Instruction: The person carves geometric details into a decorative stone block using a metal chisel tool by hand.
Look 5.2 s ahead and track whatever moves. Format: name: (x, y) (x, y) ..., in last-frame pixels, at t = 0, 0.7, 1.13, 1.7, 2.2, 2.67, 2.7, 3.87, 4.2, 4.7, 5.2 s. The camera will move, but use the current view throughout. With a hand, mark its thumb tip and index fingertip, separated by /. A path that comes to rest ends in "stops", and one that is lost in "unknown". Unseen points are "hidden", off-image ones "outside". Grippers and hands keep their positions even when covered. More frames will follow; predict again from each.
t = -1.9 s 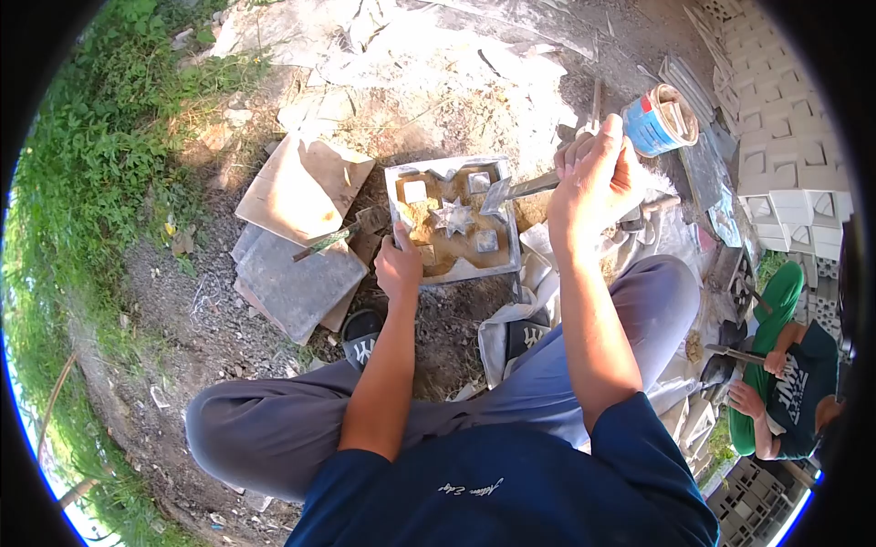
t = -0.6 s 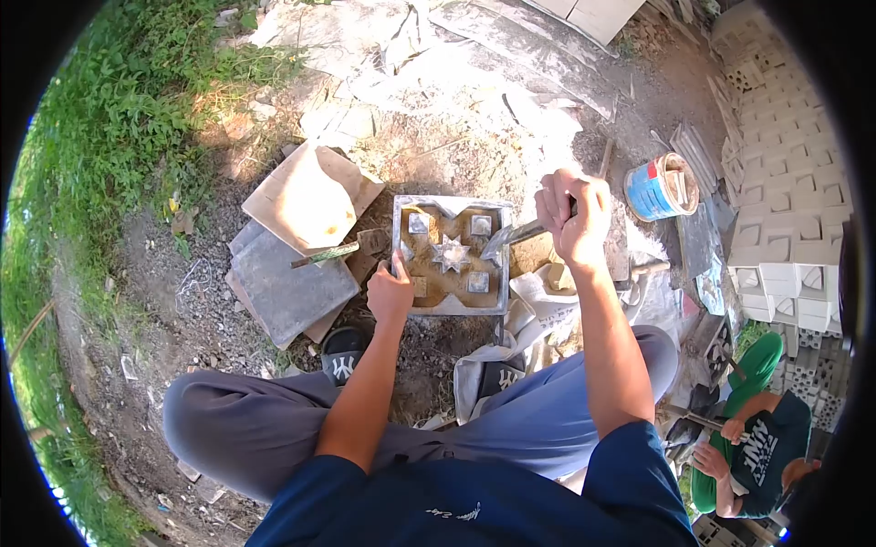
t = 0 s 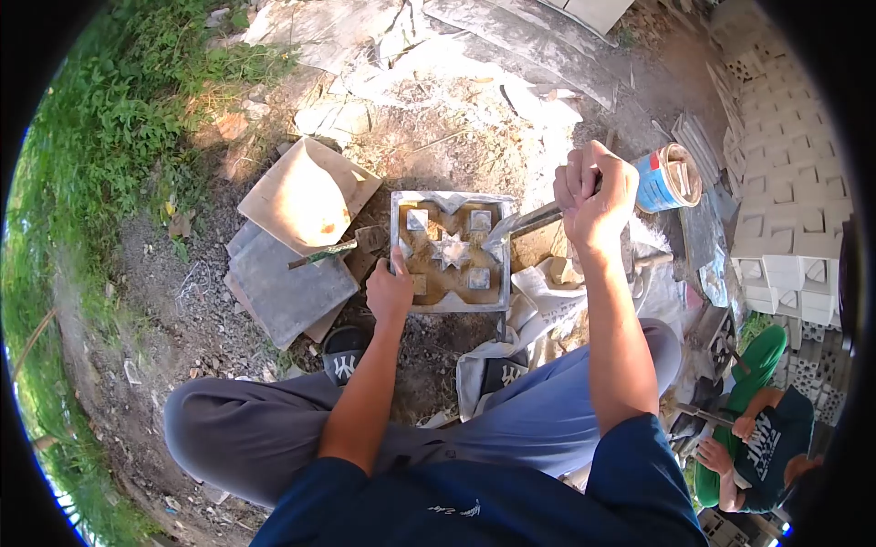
long metal chisel-like tamping tool: (537, 219) (520, 228) (522, 228) (520, 235) (510, 236) (502, 240) (499, 242) (500, 239) (514, 231) (497, 233) (481, 240)
right hand: (596, 149)/(592, 191) (562, 159)/(559, 194) (556, 157)/(549, 180) (574, 156)/(563, 207) (554, 152)/(537, 203) (541, 157)/(527, 208) (534, 158)/(521, 207) (541, 170)/(530, 221) (574, 160)/(554, 213) (528, 150)/(521, 202) (505, 139)/(505, 196)

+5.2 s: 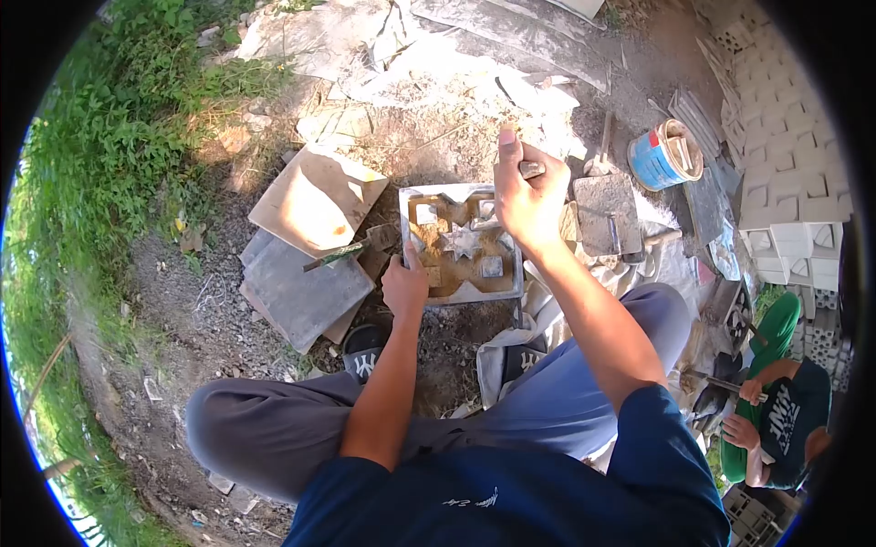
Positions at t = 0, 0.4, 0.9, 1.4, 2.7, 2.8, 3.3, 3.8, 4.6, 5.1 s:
long metal chisel-like tamping tool: (489, 222) (483, 210) (486, 137) (472, 137) (471, 141) (467, 142) (439, 136) (418, 144) (395, 146) (386, 138)
left hand: (410, 240)/(403, 256) (409, 234)/(401, 254) (403, 219)/(399, 246) (404, 226)/(398, 249) stops
right hand: (502, 123)/(508, 178) (497, 137)/(508, 187) (547, 93)/(556, 150) (554, 91)/(535, 154) (536, 104)/(527, 149) (515, 102)/(510, 145) (500, 94)/(512, 152) (458, 111)/(474, 163) (410, 108)/(428, 143) (401, 101)/(429, 145)

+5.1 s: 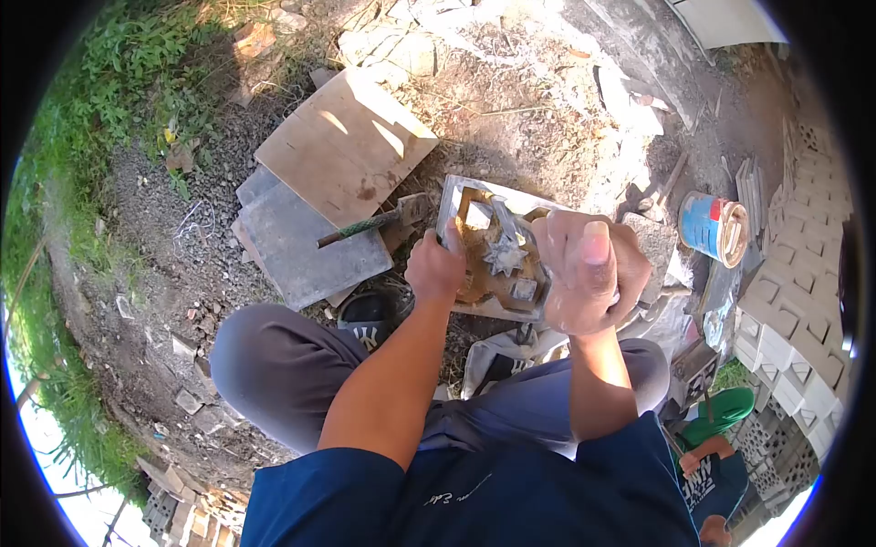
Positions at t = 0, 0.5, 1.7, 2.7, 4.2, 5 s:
long metal chisel-like tamping tool: (523, 230) (599, 259) (579, 250) (580, 245) (591, 248) (577, 248)
right hand: (586, 215)/(569, 261) (749, 261)/(695, 298) (627, 234)/(612, 285) (671, 248)/(634, 294) (672, 233)/(642, 275) (642, 248)/(615, 287)

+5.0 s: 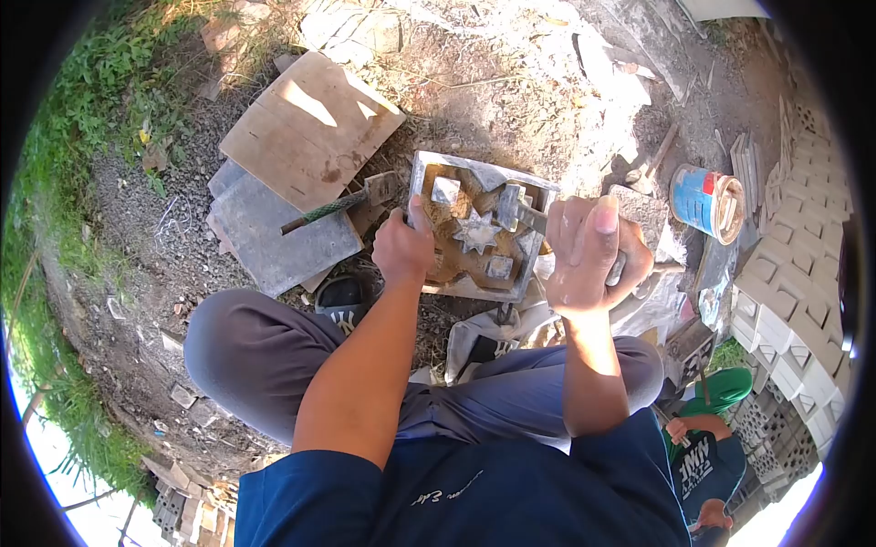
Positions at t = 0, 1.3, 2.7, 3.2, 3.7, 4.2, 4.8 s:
long metal chisel-like tamping tool: (535, 220) (545, 212) (561, 226) (554, 224) (530, 220) (523, 214) (527, 211)
right hand: (614, 219)/(586, 265) (622, 180)/(602, 236) (684, 217)/(630, 268) (676, 217)/(623, 265) (578, 197)/(566, 252) (591, 183)/(572, 243) (590, 185)/(570, 242)

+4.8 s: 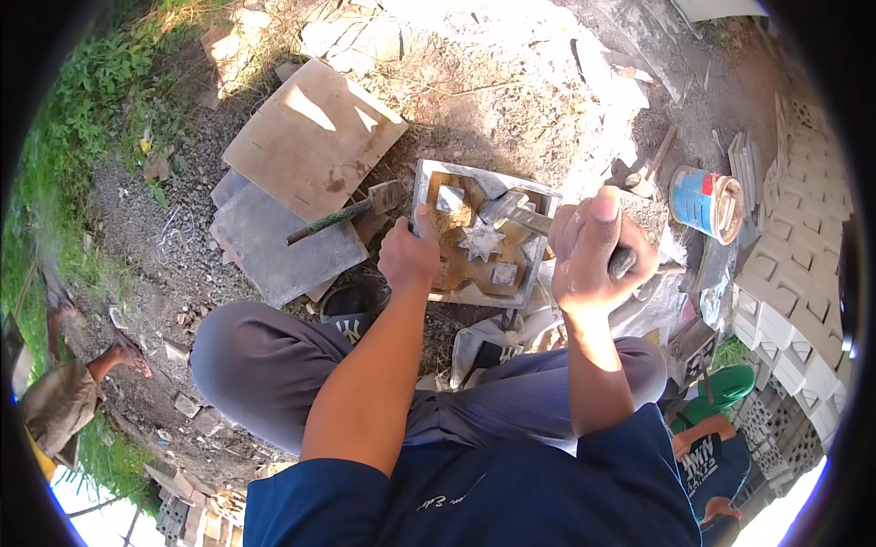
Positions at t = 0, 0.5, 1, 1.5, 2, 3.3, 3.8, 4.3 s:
long metal chisel-like tamping tool: (535, 222) (536, 222) (546, 227) (545, 264) (481, 230) (474, 252) (459, 267) (462, 191)
right hand: (596, 196)/(577, 251) (604, 197)/(573, 250) (638, 203)/(602, 247) (704, 318)/(648, 318) (590, 186)/(573, 247) (496, 208)/(504, 239) (455, 229)/(496, 244) (455, 116)/(480, 184)

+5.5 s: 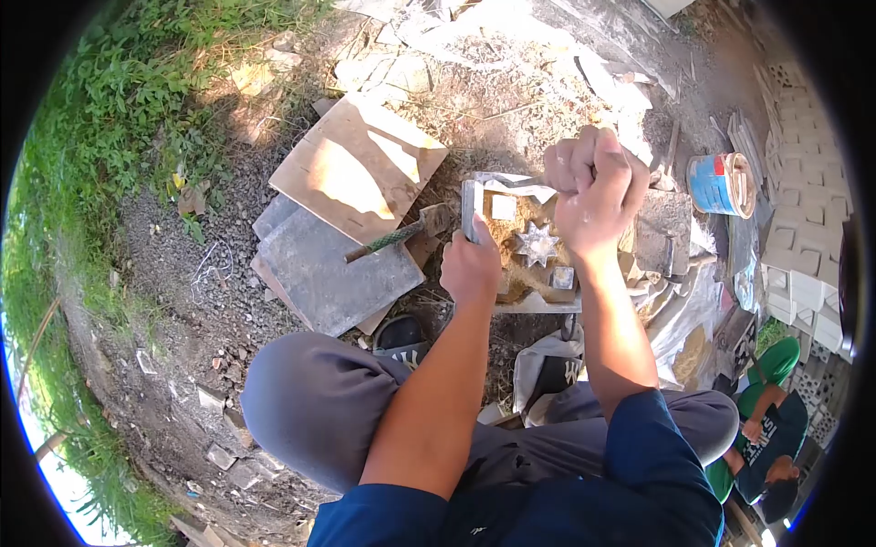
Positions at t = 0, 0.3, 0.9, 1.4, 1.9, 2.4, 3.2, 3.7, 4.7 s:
long metal chisel-like tamping tool: (534, 190) (562, 186) (591, 197) (623, 216) (600, 200) (573, 200) (586, 205) (574, 201) (574, 209)
right hand: (609, 128)/(590, 181) (619, 125)/(606, 174) (677, 159)/(654, 216) (746, 202)/(716, 236) (685, 156)/(681, 215) (633, 159)/(631, 220) (671, 152)/(642, 216) (609, 140)/(599, 202) (635, 166)/(616, 193)

